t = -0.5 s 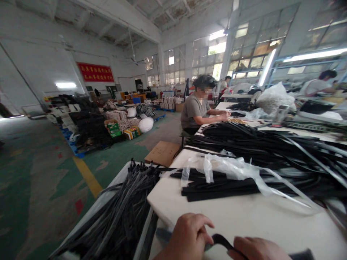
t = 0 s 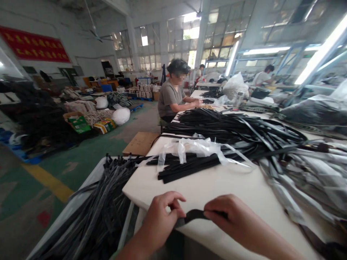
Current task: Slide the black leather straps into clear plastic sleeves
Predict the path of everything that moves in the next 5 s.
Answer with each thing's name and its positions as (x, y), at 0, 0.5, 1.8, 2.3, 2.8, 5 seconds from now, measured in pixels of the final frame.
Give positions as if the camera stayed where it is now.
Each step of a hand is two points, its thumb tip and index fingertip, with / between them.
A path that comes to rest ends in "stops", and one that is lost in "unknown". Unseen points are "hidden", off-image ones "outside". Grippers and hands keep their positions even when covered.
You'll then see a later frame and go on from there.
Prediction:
black leather strap: (195, 214) (204, 213) (205, 220) (203, 225) (203, 227) (69, 198)
clear plastic sleeve: (180, 222) (182, 216) (192, 221) (188, 225) (189, 227) (69, 198)
left hand: (179, 211)/(184, 202) (187, 229)/(184, 214) (203, 229)/(191, 229) (201, 234)/(189, 230) (205, 241)/(190, 231) (79, 175)/(80, 178)

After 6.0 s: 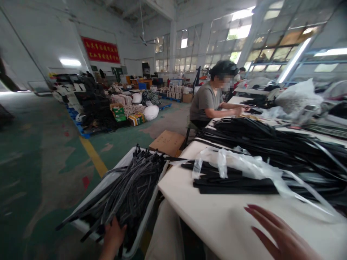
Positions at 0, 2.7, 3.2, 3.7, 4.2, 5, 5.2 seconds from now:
black leather strap: hidden outside (256, 254) outside outside outside outside
clear plastic sleeve: hidden (274, 241) (211, 180) (219, 191) (207, 192) (190, 199) (189, 197)
left hand: (123, 224)/(116, 217) outside (262, 244)/(267, 256) (266, 234)/(264, 224) (256, 230)/(254, 215) (239, 223)/(249, 217) (248, 233)/(261, 229)

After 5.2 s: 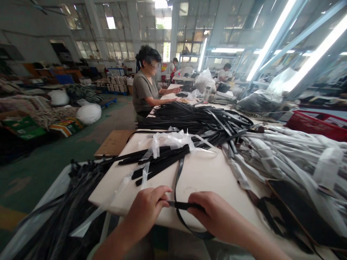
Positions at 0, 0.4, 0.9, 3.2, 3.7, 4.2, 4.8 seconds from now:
black leather strap: (190, 228) (185, 219) (178, 209) hidden hidden (189, 204) (143, 220)
clear plastic sleeve: (107, 204) (111, 213) (161, 226) hidden hidden (162, 213) (118, 233)
left hand: (164, 200)/(171, 191) (155, 205)/(165, 194) (164, 214)/(173, 201) unknown
right hand: (191, 207)/(194, 215) (191, 211)/(194, 213) (173, 224)/(183, 222) unknown

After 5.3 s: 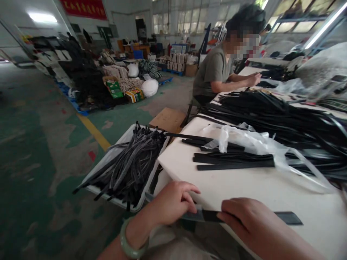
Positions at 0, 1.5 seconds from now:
right hand: (219, 212)/(227, 228) (241, 191)/(237, 179)

